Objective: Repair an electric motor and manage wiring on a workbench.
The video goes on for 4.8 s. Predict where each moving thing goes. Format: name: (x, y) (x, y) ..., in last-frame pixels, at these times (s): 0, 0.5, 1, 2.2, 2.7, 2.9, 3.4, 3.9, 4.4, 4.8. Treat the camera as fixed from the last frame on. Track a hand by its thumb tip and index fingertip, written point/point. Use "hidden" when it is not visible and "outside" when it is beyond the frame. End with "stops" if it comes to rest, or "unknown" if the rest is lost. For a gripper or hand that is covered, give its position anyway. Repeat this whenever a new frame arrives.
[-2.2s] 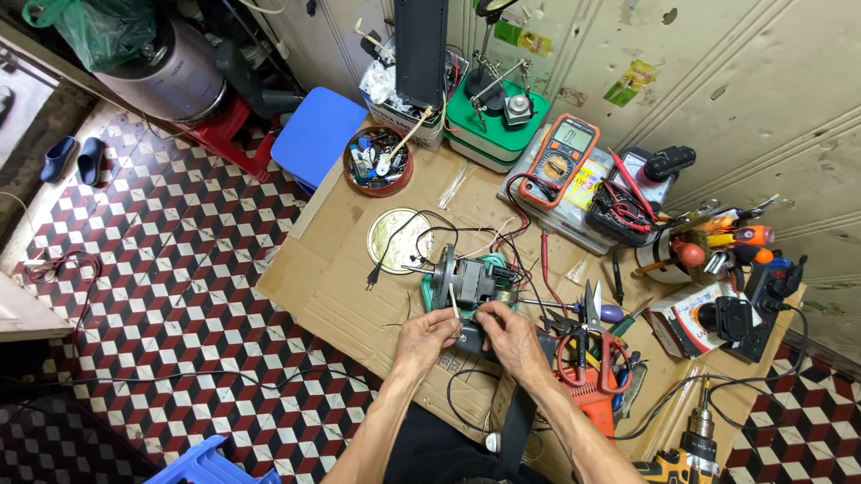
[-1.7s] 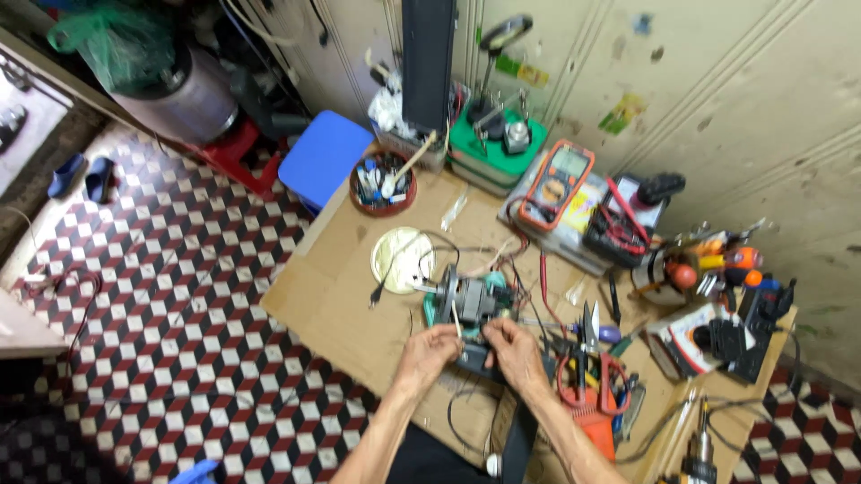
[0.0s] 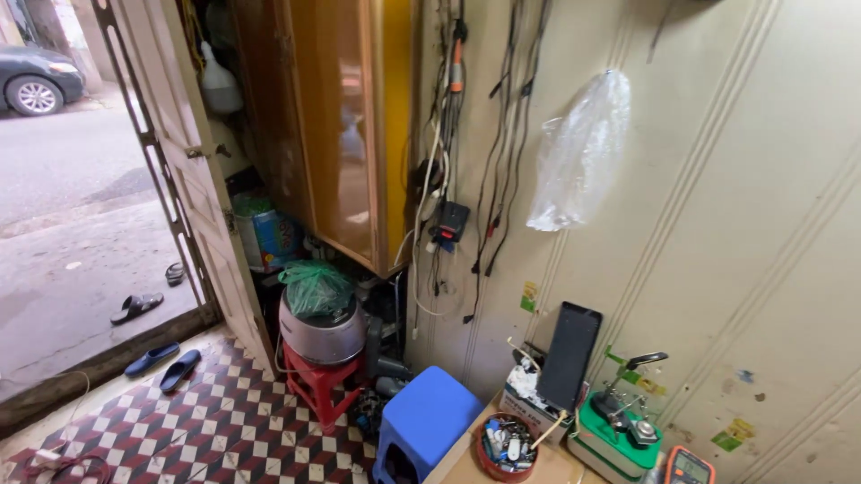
bundle of colored heat-shrink tubes: hidden hidden outside (454, 2) (404, 192) (441, 310) outside outside outside outside

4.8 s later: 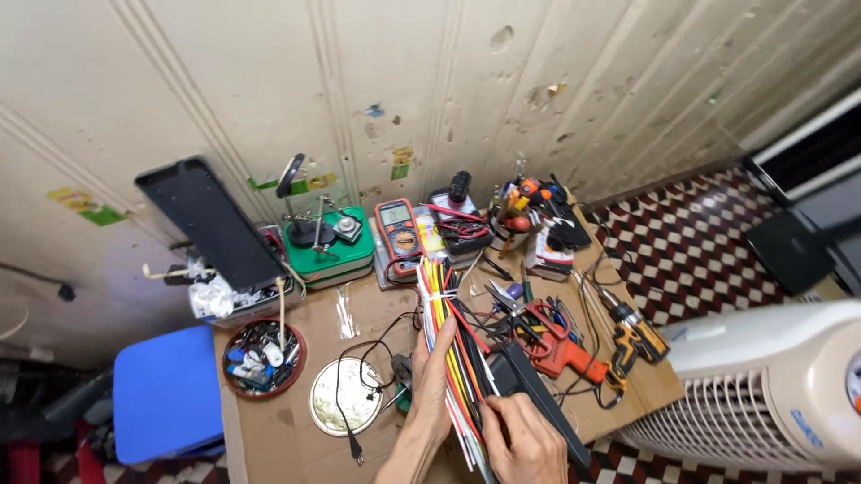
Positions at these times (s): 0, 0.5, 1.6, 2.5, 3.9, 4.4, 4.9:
bundle of colored heat-shrink tubes: (455, 360) (377, 266) (392, 300) stops
red-handled scissors: (527, 320) (527, 320) (533, 321) (543, 378) (556, 386) stops
long red heat-shrink tube: (476, 343) (519, 338) (480, 351) (487, 305) (503, 304) (504, 304) (496, 310)
left hand: (448, 320)/(454, 322) (378, 282)/(357, 286) (481, 348)/(479, 344) (494, 345)/(487, 336) (504, 355)/(493, 339) (505, 354)/(494, 337) (494, 343)/(497, 339)
right hand: (487, 407)/(493, 400) (569, 347)/(567, 342) (542, 320)/(550, 333) (554, 392)/(557, 402) (569, 404)/(574, 408) (570, 403)/(572, 410) (567, 408)/(565, 406)

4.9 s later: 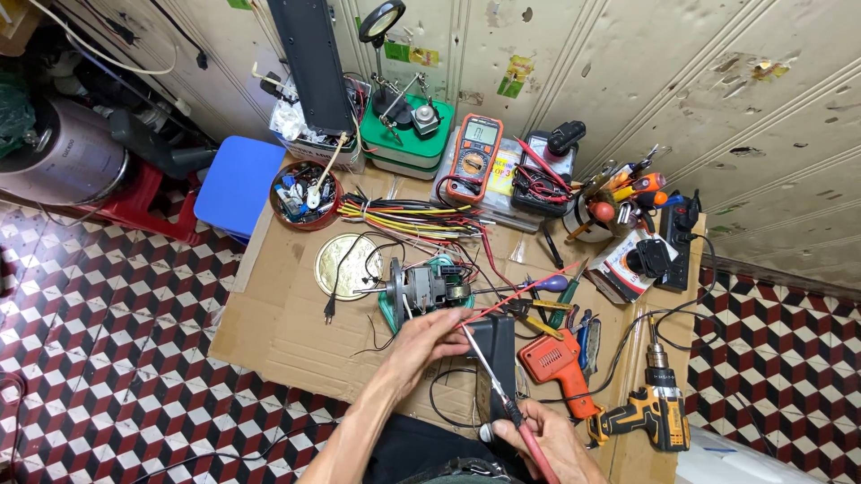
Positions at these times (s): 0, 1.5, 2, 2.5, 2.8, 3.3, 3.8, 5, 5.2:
red-handled scissors: (509, 402) (515, 385) (509, 384) (465, 377) (419, 378) (358, 339) (376, 347) (346, 320) (348, 316)
long red heat-shrink tube: (514, 294) (506, 272) (510, 283) (475, 312) (475, 312) (358, 269) (355, 257) (330, 304) (330, 305)
left hand: (457, 314)/(470, 314) (461, 321)/(460, 318) (455, 325)/(455, 315) (379, 301)/(383, 294) (354, 258)/(360, 263) (310, 275)/(327, 244) (309, 267)/(321, 263) (334, 288)/(342, 283) (336, 287)/(343, 283)
right hand: (498, 427)/(503, 425) (507, 408)/(528, 413) (500, 400)/(516, 419) (454, 397)/(477, 412) (405, 397)/(432, 414) (383, 355)/(365, 358) (380, 351)/(368, 372) (329, 318)/(356, 350) (333, 314)/(356, 348)

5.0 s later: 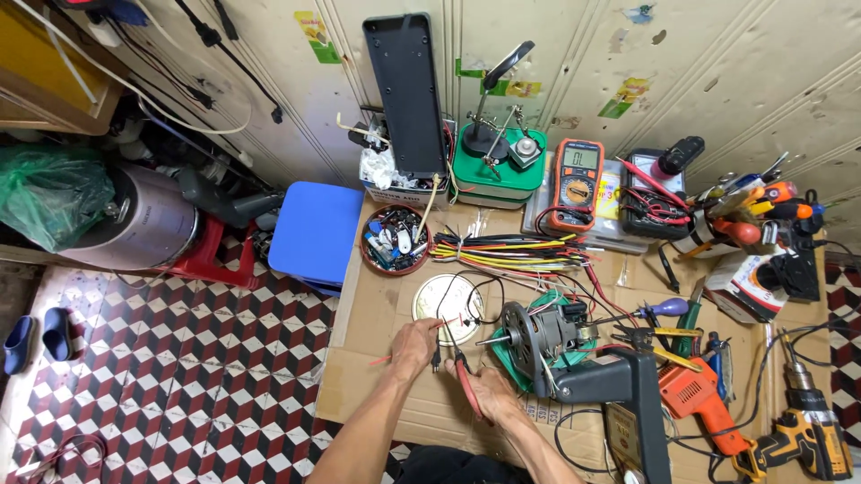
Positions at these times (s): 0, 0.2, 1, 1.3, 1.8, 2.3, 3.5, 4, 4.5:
long red heat-shrink tube: (414, 342) (414, 342) (425, 337) (426, 334) (431, 333) stops
right hand: (447, 364)/(474, 394) (449, 359)/(473, 391) (457, 380)/(485, 389) (458, 387)/(490, 395) (458, 385)/(490, 396) (459, 368)/(488, 399) (456, 385)/(488, 398) (457, 370)/(482, 392) (459, 388)/(490, 389)

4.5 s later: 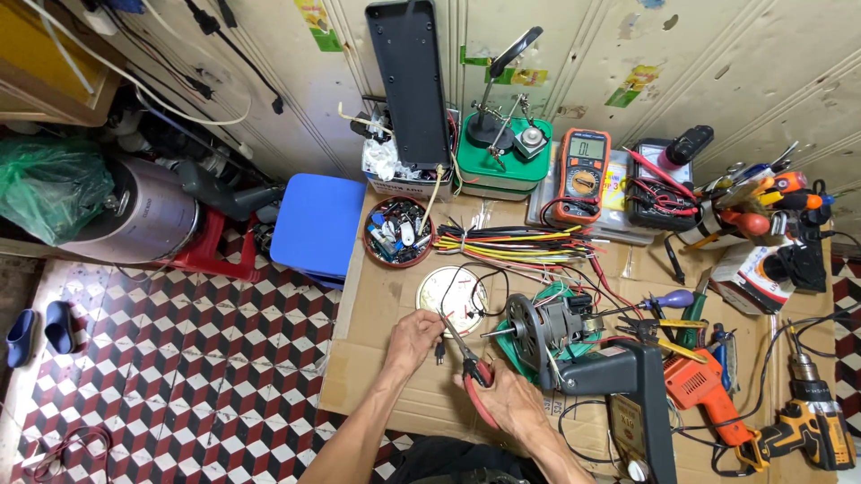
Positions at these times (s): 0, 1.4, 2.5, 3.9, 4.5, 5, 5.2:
red-handled scissors: (471, 362) (471, 352) (490, 398) stops
left hand: (442, 324)/(442, 325) (449, 320)/(448, 319) (482, 304)/(480, 296) (458, 330)/(456, 329) stops
right hand: (457, 380)/(488, 379) (459, 362)/(491, 380) (510, 449)/(523, 411) (550, 468)/(564, 449) (545, 463)/(552, 449) (555, 449)/(561, 437) (550, 458)/(557, 445)

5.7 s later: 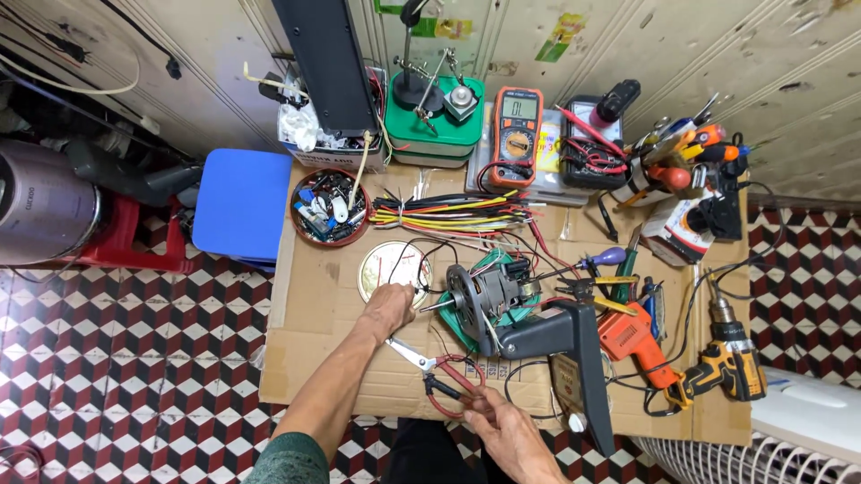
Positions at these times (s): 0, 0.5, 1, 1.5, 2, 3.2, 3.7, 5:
left hand: (407, 303)/(405, 296) (404, 313)/(399, 311) (532, 362)/(521, 359) (503, 320)/(485, 310) (495, 317)/(479, 310) (507, 315)/(507, 317) (509, 318)/(512, 323) (512, 319)/(512, 324)
right hand: (470, 413)/(476, 395) (481, 403)/(481, 383) (533, 352)/(517, 344) (514, 301)/(508, 287) (508, 299)/(503, 292) (525, 281)/(520, 280) (522, 284)/(518, 281) (518, 294)/(514, 290)

